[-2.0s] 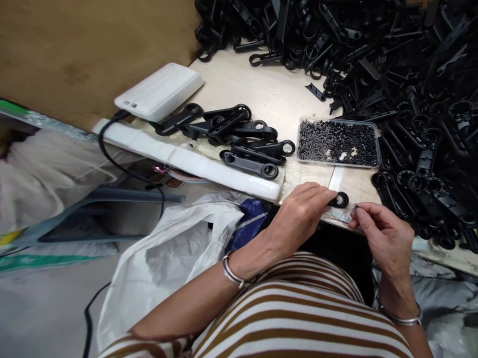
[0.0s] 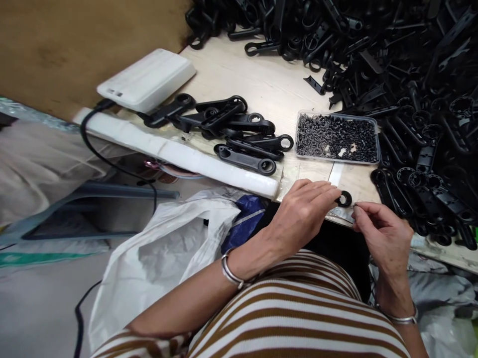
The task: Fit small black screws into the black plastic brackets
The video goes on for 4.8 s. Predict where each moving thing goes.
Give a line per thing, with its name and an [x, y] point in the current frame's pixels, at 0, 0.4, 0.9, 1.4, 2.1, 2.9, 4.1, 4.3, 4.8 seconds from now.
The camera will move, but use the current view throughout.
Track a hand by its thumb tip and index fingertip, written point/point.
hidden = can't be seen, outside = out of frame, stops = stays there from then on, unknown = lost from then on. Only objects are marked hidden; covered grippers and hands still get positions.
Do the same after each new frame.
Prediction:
left hand: [335, 200]/[343, 198] [334, 195]/[341, 196] [330, 195]/[339, 201] [334, 193]/[341, 203] [339, 206]/[343, 201] [338, 205]/[343, 202] [334, 201]/[343, 204] [337, 203]/[342, 203] [346, 208]/[351, 199]
right hand: [355, 208]/[353, 208] [355, 208]/[353, 208] [355, 208]/[353, 208] [354, 208]/[352, 208] [357, 207]/[355, 207] [347, 206]/[344, 207] [350, 206]/[345, 212] [347, 203]/[346, 211] [364, 205]/[372, 188]

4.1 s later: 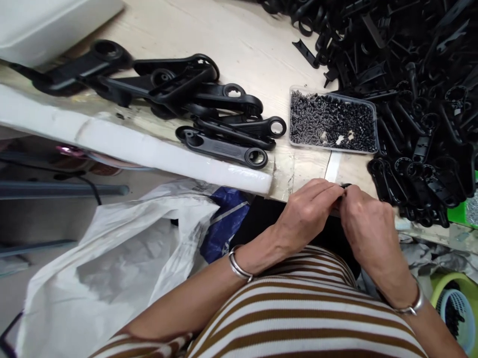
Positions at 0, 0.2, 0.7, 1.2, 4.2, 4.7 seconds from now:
black plastic bracket: [341, 191] [343, 193] [347, 193] [347, 196] [293, 157] [295, 155]
left hand: [338, 196]/[347, 198] [340, 198]/[346, 198] [352, 203]/[359, 195] [350, 203]/[361, 196] [300, 158]/[299, 156] [294, 156]/[301, 151]
right hand: [350, 198]/[344, 205] [346, 195]/[345, 204] [367, 199]/[371, 180] [357, 195]/[360, 176] [393, 185]/[407, 160] [328, 145]/[320, 151]

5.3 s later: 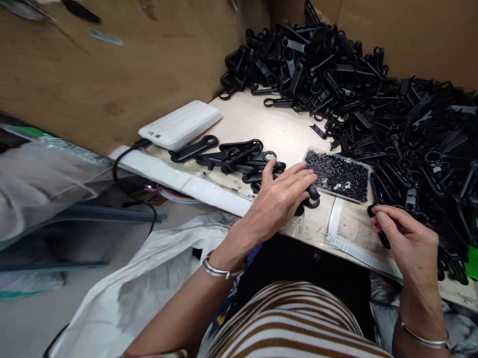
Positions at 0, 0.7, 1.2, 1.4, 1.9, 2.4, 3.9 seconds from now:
black plastic bracket: [311, 193] [303, 198] stops
black plastic bracket: [379, 227] [338, 220] [334, 224] [333, 225] [334, 226] [334, 227] [323, 223]
left hand: [306, 188]/[317, 179] [337, 228]/[344, 221] [326, 225]/[329, 225] [326, 227]/[329, 229] [329, 233]/[330, 230] [327, 234]/[330, 233] [287, 213]/[299, 211]
right hand: [379, 214]/[375, 209] [351, 223]/[348, 214] [351, 228]/[347, 220] [351, 229]/[347, 222] [341, 233]/[336, 229] [343, 238]/[339, 244] [320, 203]/[311, 202]

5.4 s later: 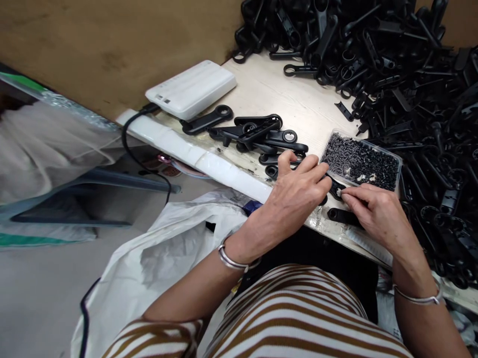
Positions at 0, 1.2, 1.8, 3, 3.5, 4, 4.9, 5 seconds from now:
black plastic bracket: [331, 185] [337, 193] [338, 194] [337, 195] [333, 193] [335, 192] [346, 199] [346, 199]
left hand: [323, 181]/[321, 191] [327, 189]/[324, 199] [331, 191]/[325, 200] [330, 193]/[324, 201] [317, 187]/[315, 200] [318, 170]/[322, 183] [352, 165]/[345, 172] [352, 166]/[347, 171]
right hand: [345, 195]/[338, 198] [345, 201]/[350, 216] [352, 201]/[345, 210] [346, 203]/[352, 217] [387, 189]/[378, 188] [367, 174]/[362, 177] [389, 187]/[389, 184] [388, 191]/[388, 186]

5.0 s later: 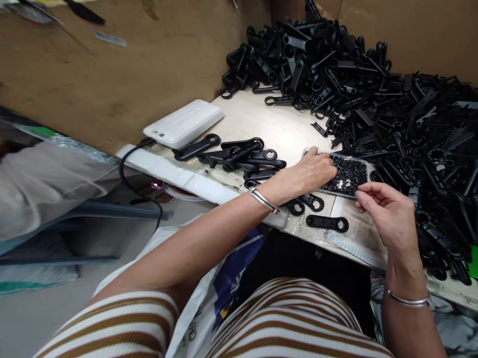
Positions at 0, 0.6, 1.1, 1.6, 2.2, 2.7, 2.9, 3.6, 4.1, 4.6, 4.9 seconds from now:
black plastic bracket: [327, 223] [327, 223] [327, 223] [327, 223] [327, 223] [336, 222] [338, 223] [343, 223] [343, 223] [340, 226] [339, 226]
left hand: [328, 174]/[325, 180] [338, 192]/[341, 187] [346, 207]/[351, 200] [347, 210]/[346, 205] [342, 213]/[345, 211] [326, 227]/[327, 227] [327, 229]/[327, 230] [327, 233]/[329, 234] [328, 234]/[329, 233] [324, 229]/[328, 235] [322, 228]/[330, 230]
right hand: [356, 192]/[357, 188] [351, 200]/[351, 195] [350, 210]/[347, 207] [349, 212]/[347, 210] [350, 214]/[343, 216] [354, 227]/[350, 230] [349, 233]/[345, 234] [342, 231]/[341, 240] [345, 227]/[341, 235] [353, 233]/[342, 239] [345, 230]/[342, 240]

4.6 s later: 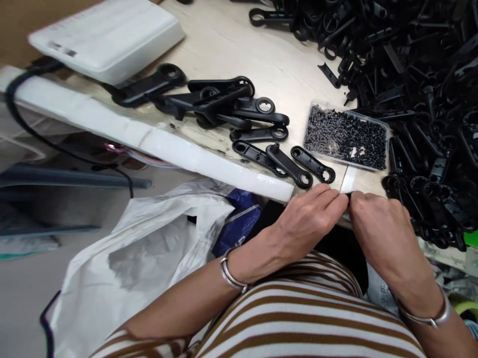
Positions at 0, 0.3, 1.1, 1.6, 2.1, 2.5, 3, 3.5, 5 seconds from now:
black plastic bracket: [348, 199] [347, 199] [348, 200] [365, 198] [366, 196] [395, 202] [298, 153] hidden hidden
left hand: [339, 204]/[340, 210] [335, 203]/[343, 205] [340, 205]/[343, 208] [349, 208]/[351, 212] [347, 211]/[355, 217] [364, 231]/[374, 222] [303, 175]/[321, 173] [310, 174]/[305, 180] [323, 141]/[322, 160]
right hand: [368, 208]/[354, 214] [357, 204]/[353, 214] [356, 200]/[352, 213] [364, 201]/[368, 183] [359, 195]/[360, 181] [378, 202]/[379, 174] outside [433, 193]/[441, 163] [366, 156]/[360, 159]

